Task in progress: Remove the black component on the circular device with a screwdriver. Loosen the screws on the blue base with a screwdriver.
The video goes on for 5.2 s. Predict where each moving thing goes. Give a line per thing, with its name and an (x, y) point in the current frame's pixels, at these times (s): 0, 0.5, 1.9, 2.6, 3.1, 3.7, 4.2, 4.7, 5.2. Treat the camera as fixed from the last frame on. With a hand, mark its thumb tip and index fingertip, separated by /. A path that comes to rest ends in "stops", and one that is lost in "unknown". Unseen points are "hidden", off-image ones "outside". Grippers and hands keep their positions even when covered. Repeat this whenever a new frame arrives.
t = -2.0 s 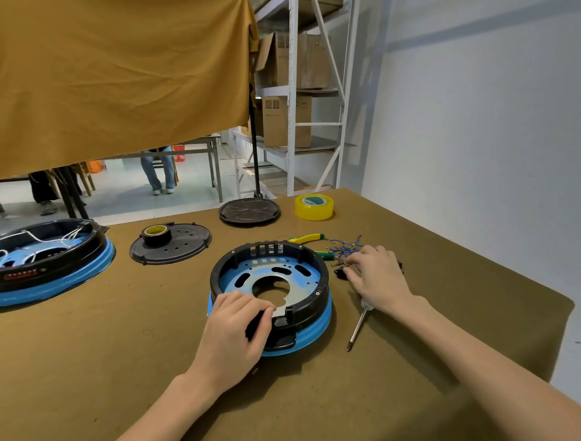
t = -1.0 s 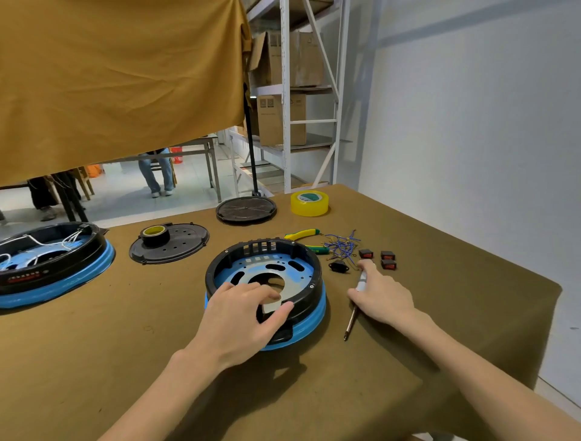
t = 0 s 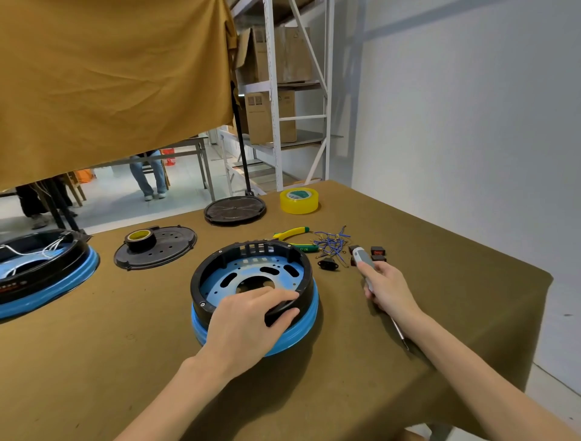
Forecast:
round blue base with black ring: (254, 294) (265, 296) (276, 268) (296, 300) (299, 304) (297, 314) (304, 315) stops
gray and white screwdriver: (375, 282) (370, 287) (357, 293) (328, 249) (314, 220) (220, 230) (210, 232) (197, 240) (188, 242)
left hand: (297, 309)/(299, 292) (288, 319)/(293, 307) (274, 254)/(272, 272) (233, 280)/(251, 302) (224, 270)/(238, 308) (238, 273)/(255, 301) (235, 276)/(254, 307) stops
right hand: (359, 259)/(357, 266) (363, 259)/(361, 267) (330, 254)/(323, 265) (333, 254)/(342, 250) (317, 225)/(334, 226) (259, 169)/(239, 209) (252, 173)/(231, 213) (229, 181)/(219, 208) (216, 174)/(207, 209)

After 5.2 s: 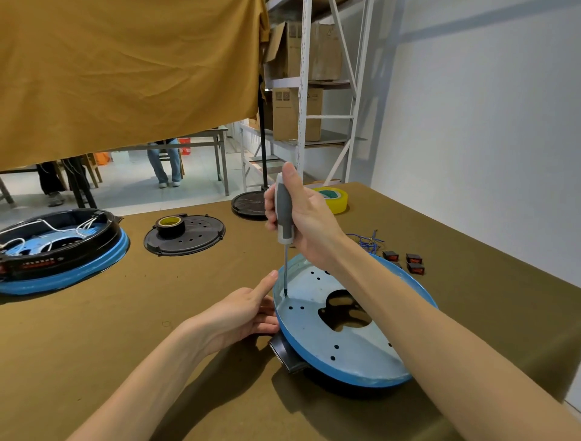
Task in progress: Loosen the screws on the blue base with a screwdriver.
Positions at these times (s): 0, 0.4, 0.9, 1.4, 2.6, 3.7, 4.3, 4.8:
round blue base with black ring: (348, 320) (350, 320) (351, 320) (352, 319) (354, 320) (354, 319) (359, 318) (361, 320)
gray and white screwdriver: (286, 234) (287, 232) (287, 230) (289, 229) (296, 225) (291, 227) (300, 229) (307, 233)
left hand: (280, 272)/(292, 306) (280, 272)/(294, 304) (280, 272)/(293, 305) (281, 273)/(293, 305) (285, 273)/(280, 299) (286, 273)/(271, 294) (287, 273)/(266, 291) (286, 274)/(271, 293)
right hand: (278, 165)/(264, 201) (278, 176)/(273, 197) (292, 174)/(263, 196) (288, 172)/(273, 205) (298, 169)/(282, 194) (284, 179)/(277, 194) (295, 196)/(297, 185) (301, 217)/(290, 196)

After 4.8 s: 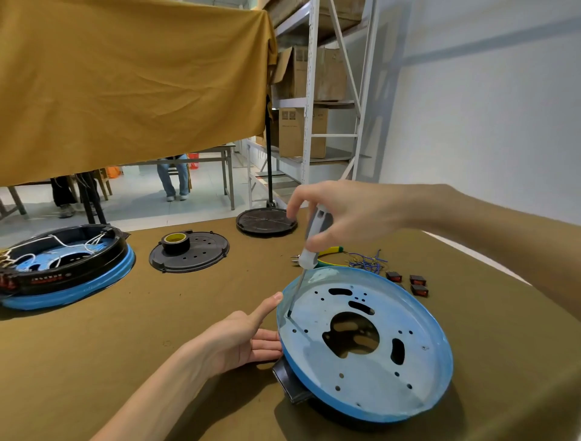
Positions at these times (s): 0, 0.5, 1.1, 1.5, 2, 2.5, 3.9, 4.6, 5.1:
round blue base with black ring: (363, 344) (364, 344) (363, 342) (363, 343) (362, 343) (363, 343) (364, 344) (364, 340) (368, 328)
gray and white screwdriver: (309, 256) (306, 259) (308, 259) (305, 258) (298, 259) (305, 257) (303, 261) (309, 255) (342, 230)
left hand: (288, 295)/(273, 313) (287, 295)/(270, 314) (290, 296)/(267, 315) (290, 297)/(263, 313) (290, 296)/(267, 315) (288, 295)/(268, 315) (289, 297)/(271, 319) (280, 312)/(285, 334) (291, 322)/(296, 325)
right hand: (302, 241)/(292, 219) (277, 240)/(298, 219) (314, 257)/(287, 230) (308, 251)/(289, 223) (281, 252)/(276, 221) (279, 229)/(308, 214) (301, 252)/(283, 230) (297, 237)/(297, 221) (335, 205)/(345, 204)

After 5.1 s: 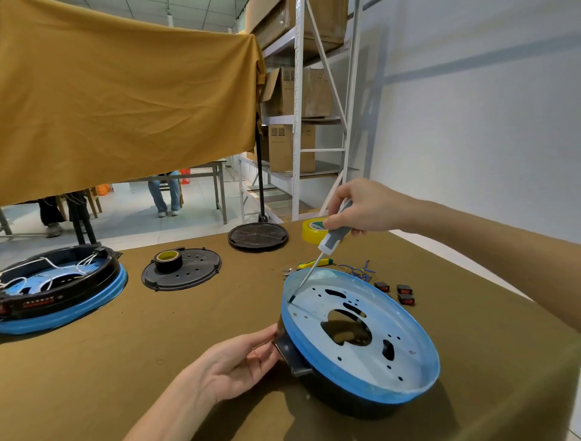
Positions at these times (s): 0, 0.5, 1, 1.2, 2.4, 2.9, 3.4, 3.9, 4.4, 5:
round blue base with black ring: (356, 338) (355, 340) (355, 343) (354, 343) (357, 344) (357, 345) (358, 340) (350, 335) (342, 340) (344, 345)
gray and white screwdriver: (328, 245) (327, 243) (319, 250) (314, 251) (310, 249) (310, 255) (317, 244) (327, 235) (311, 256) (277, 263)
left hand: (283, 335)/(288, 338) (281, 333)/(288, 332) (280, 338)/(291, 336) (279, 339)/(290, 338) (279, 342)/(287, 339) (280, 345)/(289, 342) (280, 339)/(287, 336) (282, 333)/(287, 324) (265, 330)/(271, 336) (273, 310)/(273, 341)
right hand: (320, 222)/(330, 220) (321, 225)/(333, 203) (309, 229)/(317, 222) (311, 228)/(306, 217) (294, 219)/(309, 213) (296, 229)/(305, 221) (300, 209)/(320, 206) (319, 201)/(334, 203) (310, 236)/(311, 218) (262, 236)/(275, 228)

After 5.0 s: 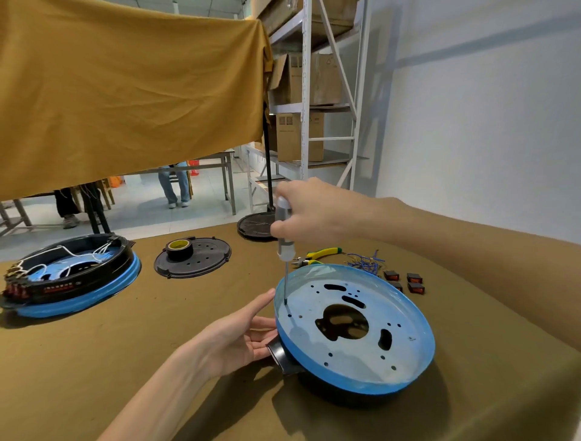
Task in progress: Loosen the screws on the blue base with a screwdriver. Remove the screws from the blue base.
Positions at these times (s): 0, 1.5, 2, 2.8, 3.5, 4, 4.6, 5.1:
gray and white screwdriver: (286, 250) (301, 255) (303, 259) (413, 269) (413, 295) (430, 308) stops
long metal screw: hidden hidden hidden (283, 316) (283, 316) (279, 312) (285, 294) (306, 288)
left hand: (282, 296)/(282, 327) (286, 301)/(286, 326) (282, 301)/(286, 329) (285, 309)/(286, 319) (281, 308)/(277, 315) (280, 304)/(279, 313) (280, 306)/(273, 311) (280, 306)/(271, 309)
right hand: (270, 223)/(283, 215) (278, 230)/(299, 219) (284, 236)/(295, 231) (409, 275)/(408, 271) (407, 277)/(408, 277) (276, 312)/(277, 309) (287, 285)/(288, 288) (311, 285)/(306, 269)

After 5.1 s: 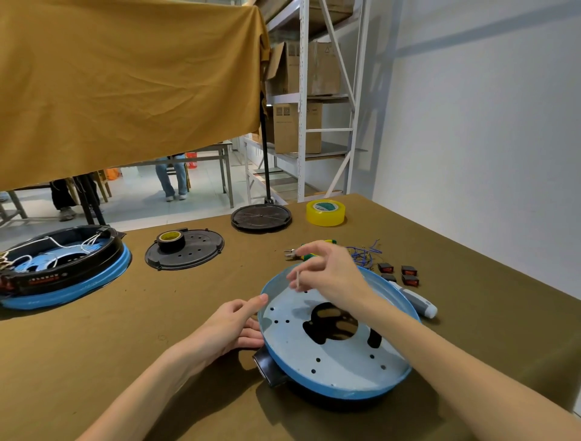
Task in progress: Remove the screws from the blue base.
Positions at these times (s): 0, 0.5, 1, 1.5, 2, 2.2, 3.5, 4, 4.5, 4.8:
round blue base with black ring: (338, 331) (327, 324) (275, 292) (253, 282) (275, 290) (277, 290) (304, 283) (301, 301) stops
long metal screw: (297, 280) (330, 277) (360, 280) (325, 317) (381, 299) (380, 298) hidden (384, 302) stops
small metal nut: hidden hidden hidden hidden hidden hidden (247, 300) (282, 300) (372, 276) hidden
left hand: (269, 299)/(262, 302) (260, 287)/(259, 303) (215, 280)/(217, 298) (195, 278)/(203, 300) (216, 279)/(210, 299) (220, 278)/(217, 299) (242, 297)/(246, 294) (275, 299)/(277, 291) (288, 324)/(291, 317) (285, 323)/(285, 325)
right hand: (301, 276)/(297, 260) (339, 271)/(326, 276) (365, 292)/(358, 285) (321, 317)/(323, 314) (388, 300)/(384, 298) (391, 299)/(386, 301) (323, 301)/(311, 296) (291, 307)/(284, 298) (376, 278)/(372, 279) (374, 296)/(380, 297)

